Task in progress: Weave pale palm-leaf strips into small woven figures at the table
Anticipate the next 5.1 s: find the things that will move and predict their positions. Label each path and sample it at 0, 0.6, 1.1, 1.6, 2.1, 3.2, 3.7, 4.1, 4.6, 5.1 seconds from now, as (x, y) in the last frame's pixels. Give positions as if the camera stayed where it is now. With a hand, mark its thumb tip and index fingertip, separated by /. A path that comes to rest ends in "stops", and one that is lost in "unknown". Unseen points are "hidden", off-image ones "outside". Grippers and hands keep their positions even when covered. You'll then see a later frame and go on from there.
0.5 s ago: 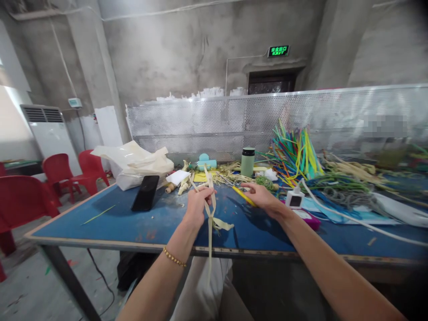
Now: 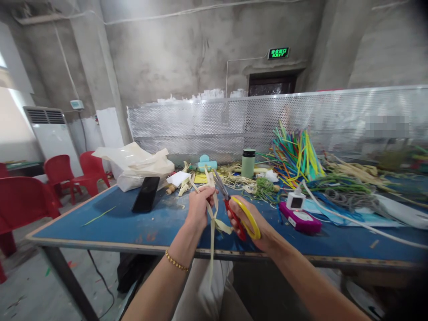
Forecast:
pale palm-leaf weaving with loose strips: (213, 202) (215, 204) (215, 204) (215, 205) (214, 203) (211, 187) (218, 196) (221, 199) stops
scissors with yellow and red handles: (235, 212) (233, 213) (233, 213) (233, 214) (250, 200) (253, 207) stops
left hand: (216, 188)/(217, 193) (219, 190)/(218, 196) (220, 191)/(217, 198) (219, 192)/(218, 198) (219, 192)/(218, 197) (205, 169)/(209, 176) (221, 195)/(220, 196) (225, 198)/(220, 200) (222, 196)/(218, 199) (223, 203)/(222, 200)
right hand: (228, 201)/(228, 205) (222, 207)/(224, 202) (221, 209)/(223, 204) (221, 207)/(224, 204) (238, 195)/(243, 191) (211, 190)/(217, 198) (215, 195)/(221, 198) (220, 186)/(226, 198) (217, 188)/(220, 193) (220, 188)/(225, 195)

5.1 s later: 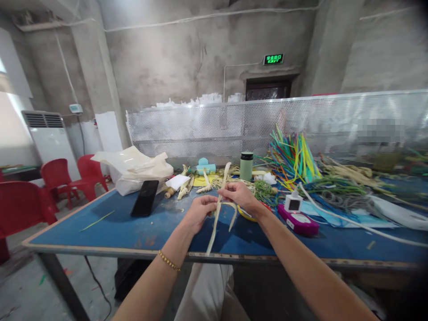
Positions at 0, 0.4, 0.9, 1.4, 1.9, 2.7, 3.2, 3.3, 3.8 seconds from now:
pale palm-leaf weaving with loose strips: (219, 202) (221, 202) (218, 205) (216, 203) (214, 202) (214, 202) (213, 201) stops
left hand: (221, 206)/(220, 203) (223, 203)/(221, 206) (223, 204)/(221, 208) (219, 199)/(218, 208) (216, 198)/(215, 204) (217, 202)/(213, 204) (214, 200)/(214, 202) (214, 198)/(214, 200) (212, 196)/(212, 197)
right hand: (218, 191)/(224, 198) (219, 193)/(223, 198) (216, 196)/(220, 198) (217, 193)/(217, 195) (217, 196)/(213, 197) (215, 201)/(214, 201) (215, 202)/(211, 202) (215, 202)/(211, 202) (220, 197)/(212, 198)

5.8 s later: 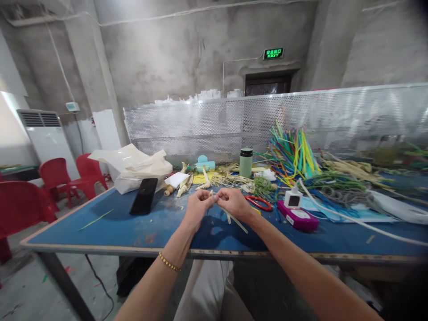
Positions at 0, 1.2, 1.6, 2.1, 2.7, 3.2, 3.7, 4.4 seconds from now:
left hand: (219, 196)/(213, 198) (212, 194)/(210, 195) (217, 198)/(214, 195) (215, 196)/(212, 201) (214, 195)/(211, 197) (215, 197)/(213, 198) (218, 198)/(216, 198) (210, 192)/(208, 193)
right hand: (215, 199)/(218, 204) (223, 190)/(223, 189) (221, 190)/(218, 193) (218, 183)/(218, 186) (214, 180)/(213, 178) (211, 190)/(215, 197) (212, 187)/(219, 193) (223, 189)/(227, 197)

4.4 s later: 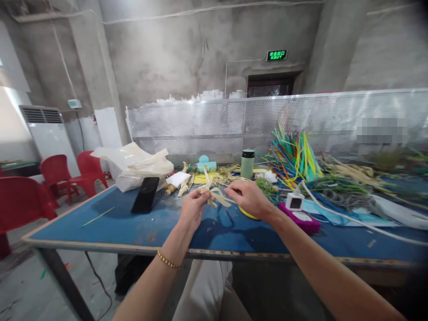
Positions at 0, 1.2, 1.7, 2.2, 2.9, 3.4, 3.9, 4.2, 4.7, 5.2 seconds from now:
left hand: (212, 193)/(210, 194) (214, 195)/(210, 196) (215, 196)/(211, 197) (217, 197)/(215, 199) (216, 198)/(213, 197) (216, 199)/(213, 196) (217, 198)/(213, 197) (218, 200)/(215, 198) (220, 202)/(217, 197) (219, 199)/(218, 196)
right hand: (226, 190)/(229, 198) (222, 204)/(214, 200) (220, 206)/(215, 204) (217, 194)/(219, 197) (218, 195)/(220, 197) (227, 200)/(223, 196) (228, 208)/(222, 204) (221, 195)/(223, 200) stops

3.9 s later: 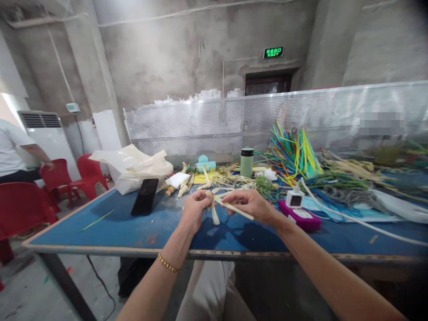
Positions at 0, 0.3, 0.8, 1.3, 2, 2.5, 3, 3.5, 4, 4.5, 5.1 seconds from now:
left hand: (216, 198)/(213, 197) (217, 199)/(214, 197) (220, 202)/(217, 197) (218, 198)/(217, 196) (221, 199)/(218, 197) (222, 201)/(220, 200) (221, 204)/(217, 199) stops
right hand: (227, 207)/(222, 204) (221, 195)/(222, 200) (219, 194)/(223, 198) (219, 194)/(224, 199) (219, 196)/(223, 199) (218, 196)/(222, 200) (218, 198)/(223, 203) (241, 198)/(233, 199) (241, 199)/(231, 197) (225, 196)/(222, 196) (223, 203)/(223, 205)

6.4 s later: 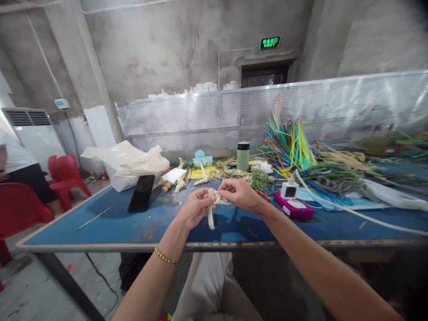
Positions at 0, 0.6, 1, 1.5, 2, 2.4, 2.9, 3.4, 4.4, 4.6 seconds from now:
left hand: (219, 200)/(215, 194) (221, 203)/(218, 195) (222, 201)/(217, 194) (221, 205)/(209, 180) (220, 202)/(213, 192) (218, 199)/(213, 197) (219, 199)/(213, 196) (217, 197)/(211, 194) (214, 191)/(214, 196) (215, 193)/(213, 198)
right hand: (220, 194)/(221, 196) (218, 197)/(218, 200) (219, 199)/(217, 197) (215, 201)/(213, 200) (206, 195)/(205, 197) (210, 185)/(207, 185) (212, 189)/(217, 194) (215, 191)/(216, 192) (215, 194)/(220, 196) (214, 194)/(219, 196)

